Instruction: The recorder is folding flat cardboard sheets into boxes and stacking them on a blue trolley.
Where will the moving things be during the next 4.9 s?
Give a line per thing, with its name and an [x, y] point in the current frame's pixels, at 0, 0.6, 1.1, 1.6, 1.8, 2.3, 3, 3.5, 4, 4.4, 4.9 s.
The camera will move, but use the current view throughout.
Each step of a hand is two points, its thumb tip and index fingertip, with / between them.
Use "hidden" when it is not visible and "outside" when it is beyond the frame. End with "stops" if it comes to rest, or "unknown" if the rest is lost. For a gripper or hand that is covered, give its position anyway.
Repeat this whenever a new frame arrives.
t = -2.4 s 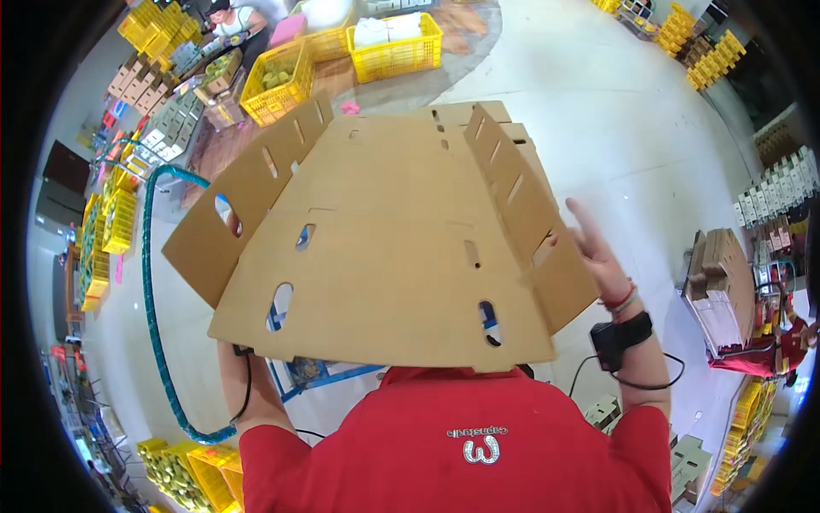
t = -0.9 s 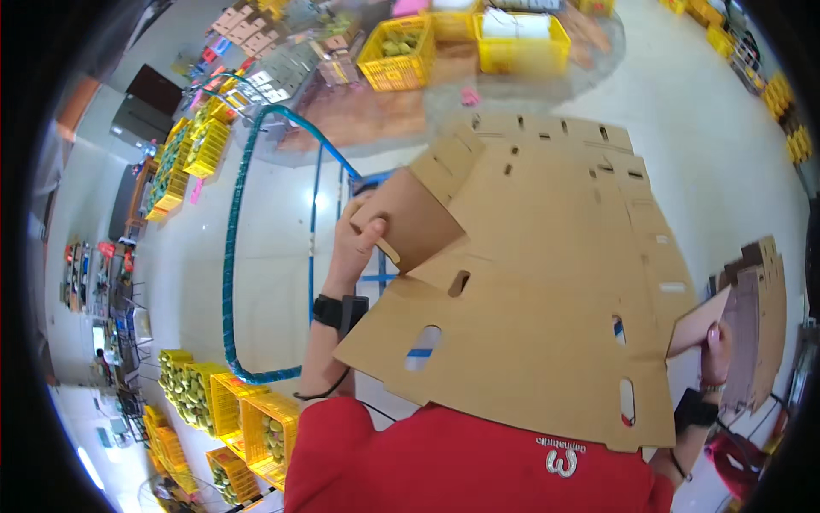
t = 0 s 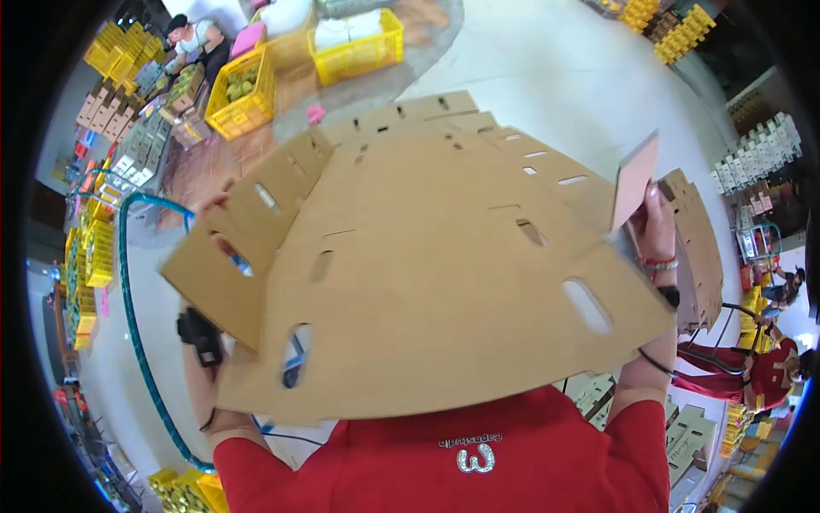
brown die-cut cardboard box sheet: [416, 237] [429, 213] [419, 268] [426, 264] [425, 257] [421, 245] [432, 253] [435, 255] [431, 269] [430, 275] [428, 283]
left hand: [233, 231]/[237, 198] [263, 196]/[248, 165] [327, 329]/[332, 311] [329, 338]/[332, 326] [342, 320]/[342, 321] [390, 329]/[397, 296] [402, 344]/[414, 308] [395, 337]/[414, 305] [382, 343]/[399, 325] [380, 352]/[400, 329] [375, 344]/[382, 328]
right hand: [643, 191]/[627, 190] [606, 184]/[599, 176] [524, 317]/[529, 310] [526, 327]/[520, 315] [506, 319]/[505, 316] [489, 293]/[488, 268] [435, 275]/[435, 294] [461, 337]/[446, 306] [456, 357]/[437, 336] [471, 363]/[456, 340] [474, 368]/[459, 343]

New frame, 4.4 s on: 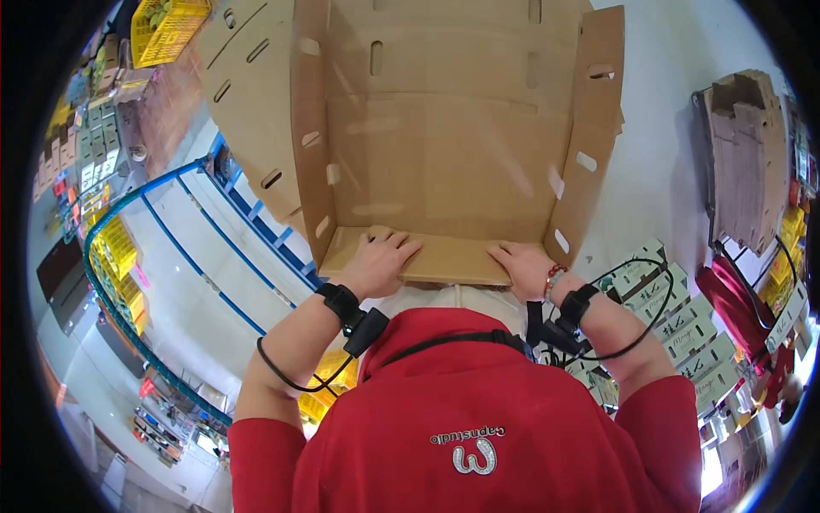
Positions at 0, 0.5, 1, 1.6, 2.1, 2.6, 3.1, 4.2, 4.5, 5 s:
brown die-cut cardboard box sheet: [448, 154] [447, 164] [444, 158] [450, 84] hidden [283, 57] [408, 287] [419, 295] [401, 166] [407, 151]
left hand: [396, 280]/[417, 242] [389, 271]/[394, 244] [397, 276]/[402, 245] [495, 168]/[464, 89] [165, 292]/[170, 242] [193, 227]/[190, 210] [223, 223]/[221, 191] [293, 379]/[293, 363] [278, 266]/[294, 249] [312, 230]/[279, 223]
right hand: [512, 274]/[492, 243] [515, 281]/[496, 244] [507, 276]/[493, 240] [628, 102]/[615, 94] [652, 221]/[643, 178] unknown

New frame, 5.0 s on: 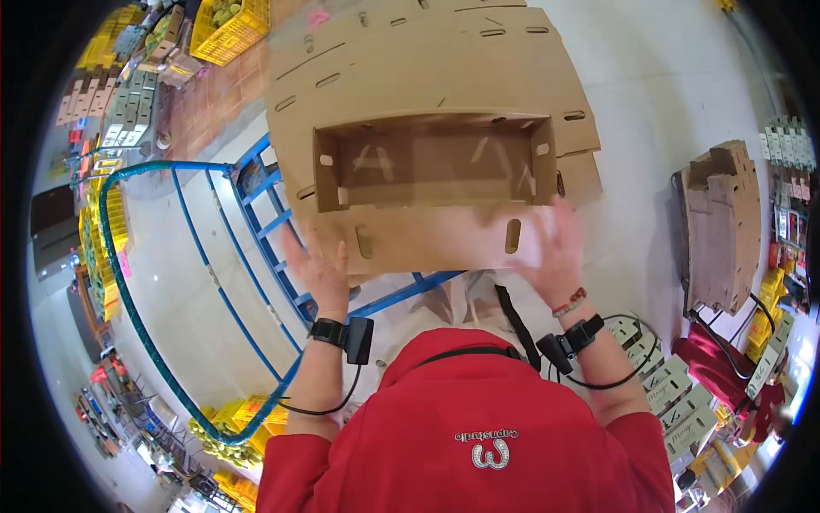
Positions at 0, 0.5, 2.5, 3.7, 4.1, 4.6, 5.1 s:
brown die-cut cardboard box sheet: [436, 186] [433, 203] [474, 173] [435, 477] [447, 480] [447, 480] hidden
left hand: [337, 240]/[310, 225] [393, 278]/[407, 251] [357, 207]/[362, 188] [496, 449]/[505, 442] [460, 466]/[466, 456] [416, 454]/[421, 443] [261, 427]/[244, 426]
right hand: [521, 254]/[544, 210] [503, 268]/[483, 248] [453, 240]/[454, 236] [414, 482]/[413, 479] [421, 465]/[425, 464] [433, 472]/[443, 466] [432, 410]/[442, 398]

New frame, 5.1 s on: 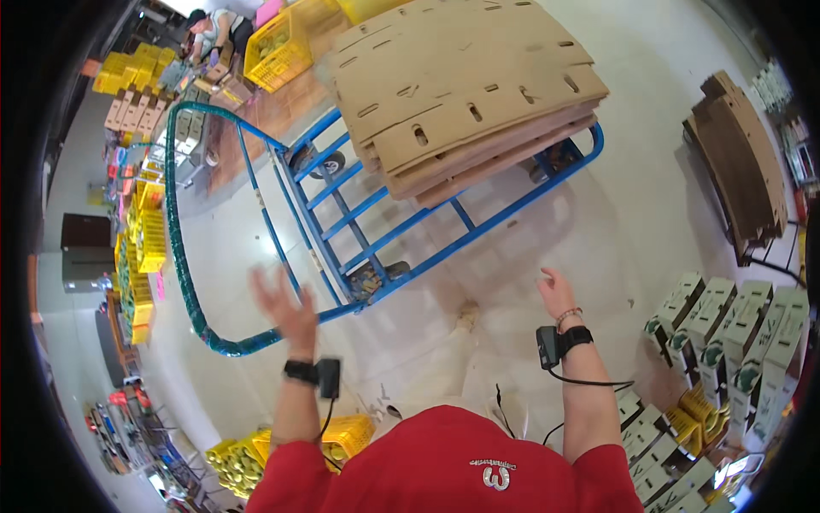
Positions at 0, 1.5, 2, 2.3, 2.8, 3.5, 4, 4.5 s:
brown die-cut cardboard box sheet: [461, 71] [423, 58] [483, 51] [539, 130] [521, 129] [421, 107] [442, 119] [444, 115]
blue metal trolley: [346, 218] [321, 192] [312, 191] stops
left hand: [302, 285]/[279, 267] [206, 371]/[196, 363] [239, 326]/[212, 335] [318, 202]/[350, 179] [378, 210]/[382, 205] [335, 242]/[315, 253] [357, 211]/[344, 214] [349, 194]/[342, 204]
right hand: [537, 284]/[543, 272] [429, 155]/[429, 149] [574, 86]/[575, 83] [711, 199]/[713, 190] [657, 170]/[655, 174] [545, 149]/[547, 140] [568, 144]/[581, 151] [597, 114]/[593, 119]

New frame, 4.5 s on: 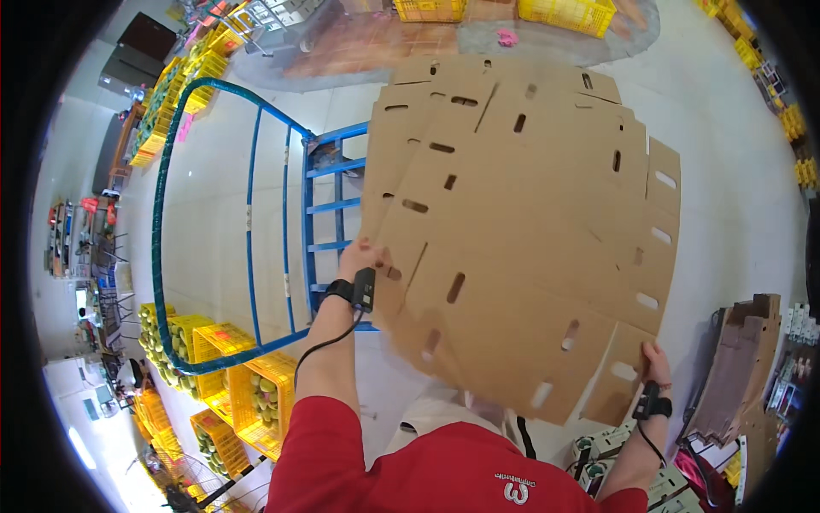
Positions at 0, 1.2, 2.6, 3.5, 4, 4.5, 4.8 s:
brown die-cut cardboard box sheet: [519, 231] [572, 346] [590, 283] [552, 362] [526, 271] [532, 240] [532, 239]
left hand: [378, 244]/[370, 242] [249, 209]/[290, 173] [446, 62]/[435, 47] [376, 354]/[388, 300] [357, 301]/[377, 289] [445, 265]/[441, 235] [470, 306]/[493, 286]
right hand: [645, 343]/[639, 339] [748, 357]/[738, 324] [746, 376]/[740, 352] [627, 460]/[646, 443] [642, 372]/[631, 369] [588, 328]/[610, 299] [537, 344]/[541, 307]

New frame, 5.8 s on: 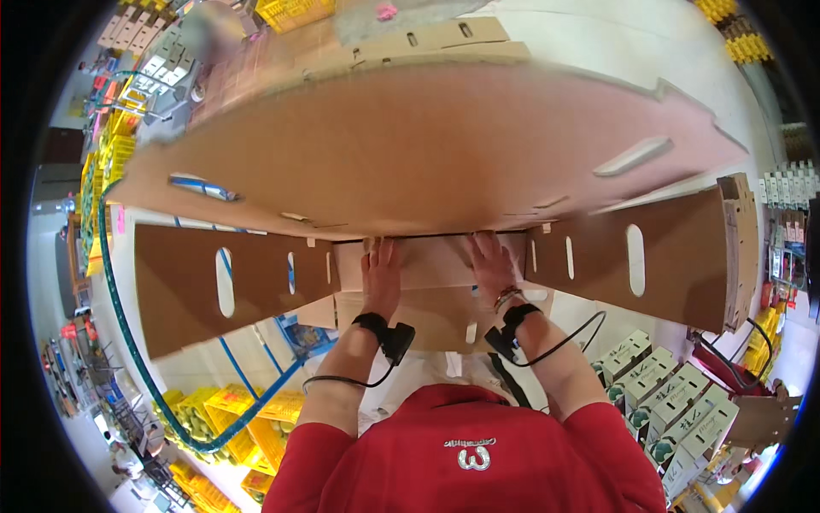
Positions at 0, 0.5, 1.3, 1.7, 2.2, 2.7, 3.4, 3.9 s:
brown die-cut cardboard box sheet: [429, 192] [430, 267] [435, 161] [443, 160] [308, 130] [460, 343] [468, 336] [442, 337]
left hand: [396, 265]/[395, 245] [405, 276]/[397, 255] [360, 310]/[334, 290] [322, 248]/[302, 228] [213, 257]/[223, 231] [307, 241]/[325, 198] [341, 303]/[326, 269] [330, 424]/[323, 380]
right hand: [472, 265]/[471, 236] [467, 271]/[475, 240] [481, 268]/[481, 232] [325, 277]/[332, 203] [660, 224]/[647, 202] [621, 309]/[618, 296] [585, 322]/[602, 304] [584, 388]/[576, 364]

